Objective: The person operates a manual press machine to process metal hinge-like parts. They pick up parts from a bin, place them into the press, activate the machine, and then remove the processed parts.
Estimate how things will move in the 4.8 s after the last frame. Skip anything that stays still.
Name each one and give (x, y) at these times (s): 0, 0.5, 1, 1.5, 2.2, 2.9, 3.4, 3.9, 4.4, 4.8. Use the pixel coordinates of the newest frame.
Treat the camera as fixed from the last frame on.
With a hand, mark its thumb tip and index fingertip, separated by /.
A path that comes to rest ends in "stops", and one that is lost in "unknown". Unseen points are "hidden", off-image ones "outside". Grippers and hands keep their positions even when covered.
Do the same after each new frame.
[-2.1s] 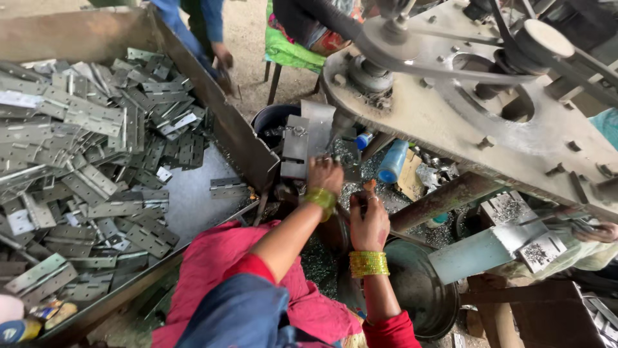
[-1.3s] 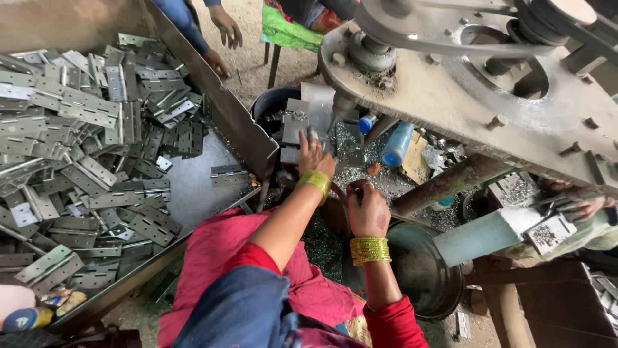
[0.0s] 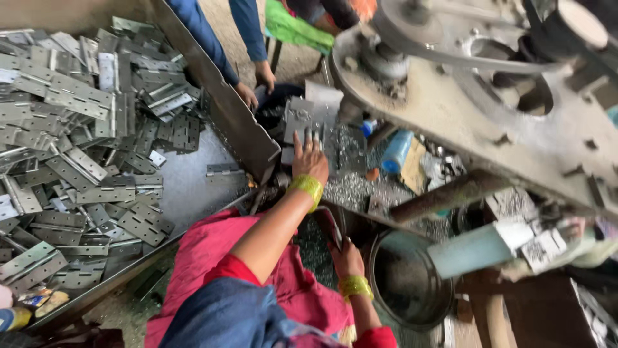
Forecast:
curved metal press lever: (331, 225) (335, 222) (335, 223) (340, 217) (335, 222) (347, 213) (336, 192) (339, 190) (338, 189) (334, 188)
steel hinge: (313, 137) (313, 128) (313, 125) (319, 122) (316, 120) (324, 113) hidden hidden hidden hidden
steel hinge: (225, 174) (225, 174) (225, 174) (225, 174) (225, 174) (225, 174) (225, 174) (233, 181) (233, 171) (203, 200)
left hand: (321, 160)/(317, 154) (319, 156)/(319, 143) (317, 153)/(317, 139) (321, 146)/(315, 134) (321, 146)/(318, 134) (316, 140)/(318, 116) (246, 211)/(250, 203) (234, 185)/(233, 184) (243, 180)/(246, 174) (218, 201)/(202, 177)
right hand: (329, 243)/(340, 242) (332, 239)/(343, 240) (334, 238)/(345, 238) (340, 231)/(351, 229) (331, 235)/(341, 237) (351, 224)/(364, 211) (356, 201)/(362, 200) (356, 193)/(369, 195) (355, 192)/(365, 194) (350, 191)/(363, 193)

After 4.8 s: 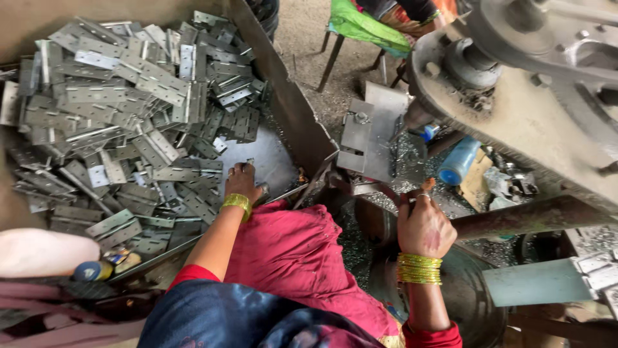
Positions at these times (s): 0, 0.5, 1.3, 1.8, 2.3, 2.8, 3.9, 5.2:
curved metal press lever: (386, 191) (385, 194) (383, 197) (384, 209) (379, 207) (381, 217) (379, 219) (385, 197)
steel hinge: (253, 184) (252, 194) (311, 190) (375, 158) (375, 148) (375, 139) (383, 135) hidden
left hand: (265, 186)/(254, 162) (254, 201)/(245, 187) (300, 186)/(304, 180) (377, 182)/(377, 168) (379, 169)/(366, 170) (376, 164)/(366, 160) (375, 159)/(367, 150) (365, 187)/(368, 167)
right hand: (404, 197)/(416, 202) (402, 203)/(413, 208) (393, 212)/(404, 211) (383, 225)/(398, 214) (380, 231)/(396, 216) (384, 236)/(395, 233) (379, 241)/(389, 242) (404, 207)/(415, 200)

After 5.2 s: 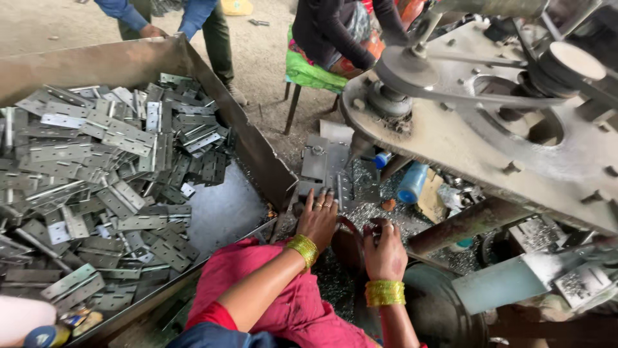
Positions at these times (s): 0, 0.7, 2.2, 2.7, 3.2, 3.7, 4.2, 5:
curved metal press lever: (350, 224) (353, 235) (350, 254) (347, 254) (345, 256) (364, 235) (358, 210) (352, 215)
steel hinge: (315, 191) (336, 185) (331, 168) (330, 161) (331, 156) hidden hidden hidden
steel hinge: hidden hidden hidden hidden hidden (204, 231) (199, 229) (220, 224)
left hand: (331, 218)/(333, 199) (348, 196)/(340, 190) (333, 193)/(328, 192) (332, 191)/(331, 184) (336, 181)/(331, 172) (212, 238)/(217, 228) (209, 245)/(198, 232) (115, 272)/(94, 267)
right hand: (367, 231)/(377, 223) (369, 235)/(374, 232) (351, 272)/(363, 269) (348, 274)/(360, 270) (345, 278)/(356, 279) (369, 257)/(385, 256) (380, 211)/(385, 212) (384, 223)/(382, 218)

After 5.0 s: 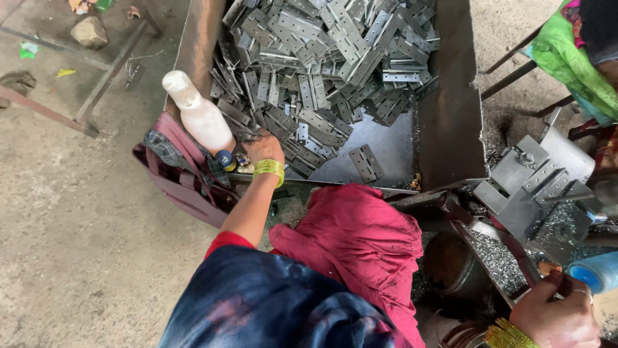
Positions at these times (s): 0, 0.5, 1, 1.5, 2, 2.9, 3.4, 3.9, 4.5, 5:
curved metal press lever: (517, 253) (518, 250) (517, 254) (520, 256) (514, 251) (516, 256) (517, 267) (500, 262) (473, 272) (473, 274)
greenish steel hinge: (251, 140) (269, 147) hidden hidden hidden hidden hidden hidden hidden hidden
small stack of steel hinges: hidden hidden hidden (351, 157) (346, 152) (384, 158) (515, 207) (533, 193) (533, 189) (539, 183)
left hand: (274, 147)/(264, 133) (326, 156)/(323, 147) (286, 128)/(280, 121) (355, 163)/(353, 162) (347, 166)/(347, 141) (384, 158)/(384, 148) (503, 236)/(512, 222) (509, 229)/(498, 219) (510, 220)/(504, 209) (512, 210)/(510, 201)
right hand: (558, 292)/(559, 285) (550, 278)/(553, 280) (550, 284)/(552, 284) (549, 282)/(552, 281) (538, 276)/(547, 279) (534, 279)/(540, 284) (515, 293)/(536, 293) (508, 288)/(507, 292) (469, 293)/(481, 301) (468, 293)/(478, 302)

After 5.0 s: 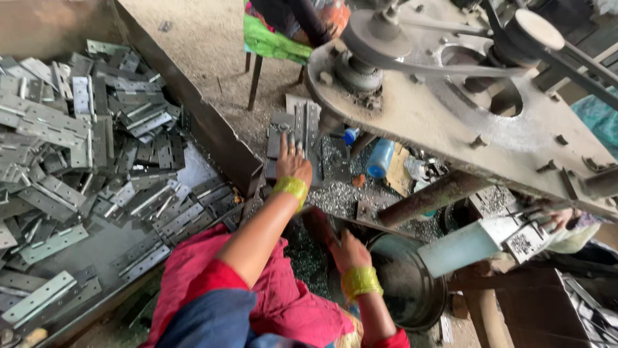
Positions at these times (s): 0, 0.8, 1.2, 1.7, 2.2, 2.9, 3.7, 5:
curved metal press lever: (323, 224) (318, 237) (323, 209) (330, 210) (322, 209) (319, 228) (320, 227) (320, 193)
small stack of steel hinges: (303, 137) (300, 132) (303, 166) (313, 153) (303, 156) (303, 147) (298, 135) hidden
left hand: (304, 166)/(301, 160) (304, 154)/(300, 144) (304, 191)/(302, 172) (329, 165)/(323, 165) (307, 183)/(299, 189) (308, 171)/(305, 169) (301, 166)/(299, 156) (178, 207)/(160, 186)
right hand: (330, 240)/(340, 239) (317, 258)/(328, 257) (333, 217)/(354, 200) (336, 211)/(346, 200) (331, 220)/(344, 209) (324, 246)/(335, 246) (326, 246)/(337, 241) (333, 201)/(352, 184)

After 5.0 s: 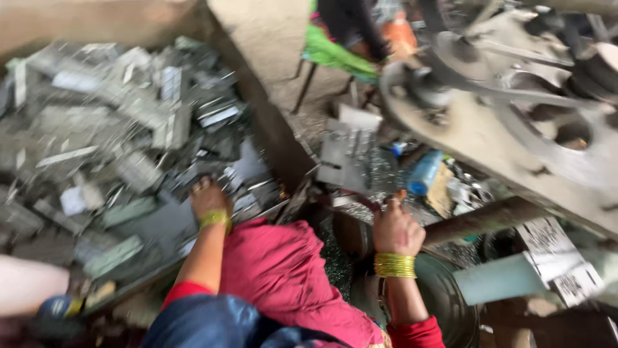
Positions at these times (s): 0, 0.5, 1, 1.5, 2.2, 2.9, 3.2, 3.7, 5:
curved metal press lever: (365, 201) (361, 202) (358, 205) (362, 225) (353, 236) (358, 234) (355, 241) (353, 243) (365, 215)
small stack of steel hinges: hidden (225, 196) (303, 189) (348, 174) (346, 162) (347, 148) (343, 147) (349, 140) (349, 179)
left hand: (228, 196)/(215, 174) (227, 201)/(219, 195) (299, 185)/(302, 181) (349, 198)/(346, 191) (346, 183)/(344, 180) (351, 169)/(348, 167) (346, 173)/(345, 168) (351, 163)/(349, 153) (345, 204)/(337, 202)
right hand: (377, 211)/(397, 197) (370, 214)/(379, 213) (363, 223)/(374, 220) (358, 241)/(375, 227) (356, 254)/(367, 254) (359, 254)/(372, 254) (355, 259)/(367, 260) (349, 264)/(359, 265) (373, 222)/(383, 219)

